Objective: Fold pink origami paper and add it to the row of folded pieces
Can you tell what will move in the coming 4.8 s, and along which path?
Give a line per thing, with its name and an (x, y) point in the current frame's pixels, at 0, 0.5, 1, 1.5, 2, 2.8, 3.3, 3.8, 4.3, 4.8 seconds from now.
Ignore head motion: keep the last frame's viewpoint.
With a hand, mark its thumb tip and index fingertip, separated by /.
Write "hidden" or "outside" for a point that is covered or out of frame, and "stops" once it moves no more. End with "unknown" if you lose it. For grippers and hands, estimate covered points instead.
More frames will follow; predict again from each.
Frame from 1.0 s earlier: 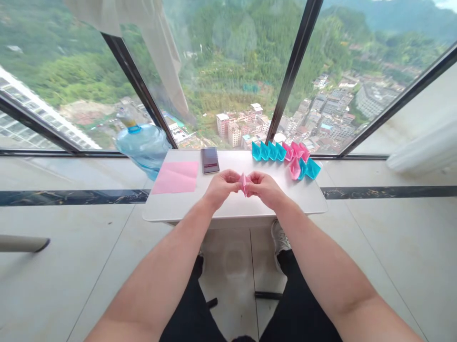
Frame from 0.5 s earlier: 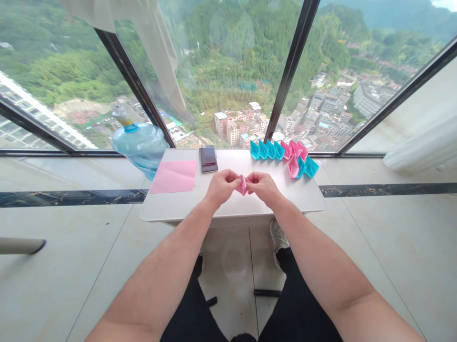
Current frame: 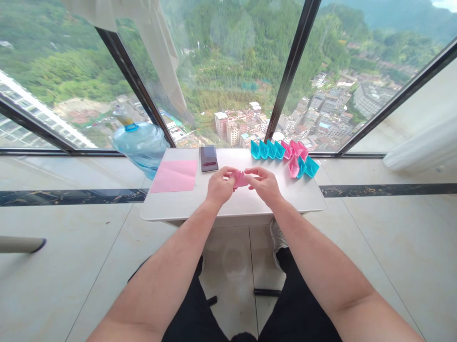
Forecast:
left hand: (238, 175)/(239, 172) (242, 176)/(241, 178) (235, 178)/(238, 175) (231, 181)/(235, 174) (236, 184)/(236, 176) (237, 180)/(237, 172) (234, 175)/(230, 171) (232, 182)/(235, 171) (238, 168)/(238, 171) (242, 182)/(241, 178)
right hand: (245, 177)/(245, 174) (245, 180)/(242, 176) (244, 180)/(248, 184) (243, 189)/(242, 179) (245, 191)/(244, 186) (246, 183)/(242, 172) (243, 182)/(240, 173) (252, 182)/(244, 173) (252, 179)/(247, 171) (249, 180)/(247, 176)

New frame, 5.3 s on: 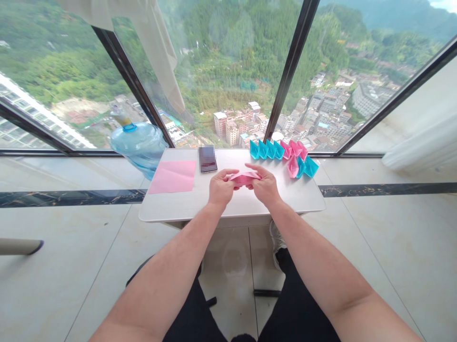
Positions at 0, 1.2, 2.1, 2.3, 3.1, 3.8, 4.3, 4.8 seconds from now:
pink origami boat: (243, 179) (240, 179) (239, 180) (241, 180) (241, 184) stops
left hand: (242, 179)/(239, 173) (237, 179)/(237, 173) (236, 179)/(235, 177) (235, 179)/(235, 176) (236, 180)/(235, 180) (239, 184)/(238, 187) (238, 185)/(237, 187) (235, 176)/(235, 178)
right hand: (251, 182)/(245, 167) (245, 181)/(244, 173) (245, 182)/(245, 178) (246, 182)/(246, 175) (247, 180)/(245, 182) (243, 184)/(242, 187) (248, 182)/(247, 186) (247, 179)/(250, 186)

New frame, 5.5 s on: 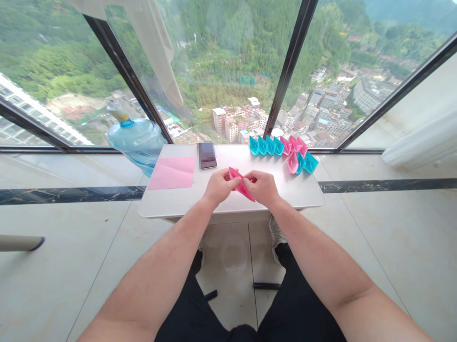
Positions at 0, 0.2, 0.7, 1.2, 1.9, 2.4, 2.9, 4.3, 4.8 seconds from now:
pink origami boat: (241, 185) (243, 186) (241, 185) (240, 177) (239, 178) (238, 174) (245, 175) (283, 162) (284, 161)
left hand: (244, 178)/(241, 174) (243, 182)/(244, 181) (239, 183)/(242, 181) (240, 179)/(242, 176) (237, 183)/(237, 187) (240, 183)/(239, 179) (252, 180)/(247, 182) (250, 183)/(245, 175) (249, 185)/(245, 176)
right hand: (244, 179)/(243, 182) (246, 179)/(247, 184) (245, 181)/(246, 187) (246, 182)/(247, 187) (245, 180)/(247, 186) (241, 191)/(243, 189) (245, 199)/(245, 200) (280, 175)/(279, 177) (280, 171)/(280, 172)

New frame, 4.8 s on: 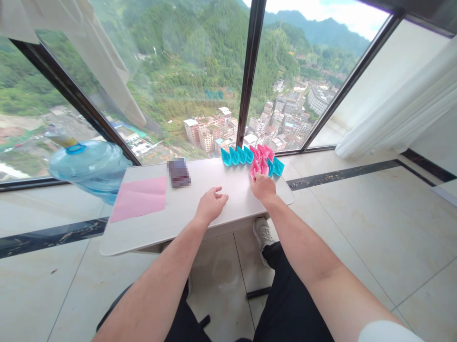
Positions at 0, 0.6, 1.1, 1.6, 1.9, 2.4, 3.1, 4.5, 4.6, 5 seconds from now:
pink paper sheet: (140, 198) (140, 198) (143, 197) (138, 192) (178, 180) (214, 192) (217, 179) (209, 185) stops
left hand: (225, 196)/(221, 188) (225, 196)/(222, 189) (144, 205)/(117, 206) (116, 202)/(112, 199) (165, 198)/(159, 193) (206, 192)/(203, 189) (185, 181)/(198, 177) (199, 187)/(191, 184) stops
right hand: (254, 178)/(254, 179) (251, 178)/(253, 177) (199, 217)/(204, 218) (206, 206)/(210, 210) (214, 180)/(211, 190) (226, 191)/(225, 191) (226, 185)/(225, 185) (228, 182)/(232, 187) stops

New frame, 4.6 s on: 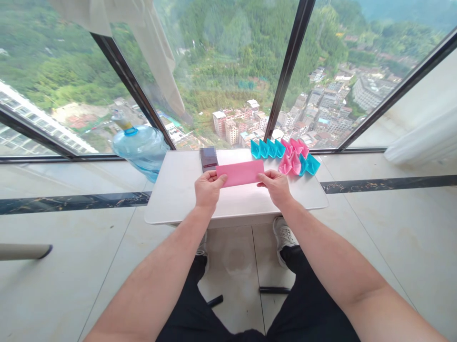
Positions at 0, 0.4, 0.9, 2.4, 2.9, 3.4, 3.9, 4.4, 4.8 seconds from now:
pink paper sheet: (240, 174) (240, 174) (240, 172) (241, 190) (243, 201) (243, 203) (242, 196) stops
left hand: (229, 175)/(223, 173) (229, 175)/(223, 174) (227, 174)/(221, 174) (236, 181)/(231, 161) (230, 188)/(229, 192) (237, 193)/(233, 198) (229, 192)/(225, 198) (237, 196)/(243, 195) (237, 194)/(241, 193)
right hand: (257, 174)/(259, 179) (257, 173)/(260, 179) (259, 171)/(261, 168) (246, 187)/(250, 191) (251, 197)/(252, 199) (248, 196)/(252, 199) (256, 184)/(259, 188) (252, 186)/(253, 188) (248, 187)/(245, 188)

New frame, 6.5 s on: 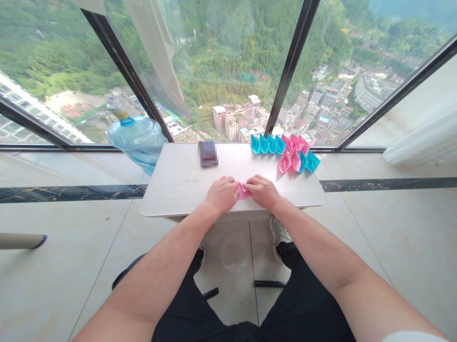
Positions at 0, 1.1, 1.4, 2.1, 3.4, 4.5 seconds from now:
left hand: (239, 190)/(238, 188) (240, 193)/(244, 189) (239, 194)/(245, 188) (240, 193)/(240, 187) (232, 200)/(236, 203) (240, 214)/(244, 193)
right hand: (249, 188)/(243, 189) (252, 192)/(247, 192) (260, 189)/(257, 193) (268, 187)/(261, 184) (251, 198)/(247, 200) (251, 184)/(248, 186)

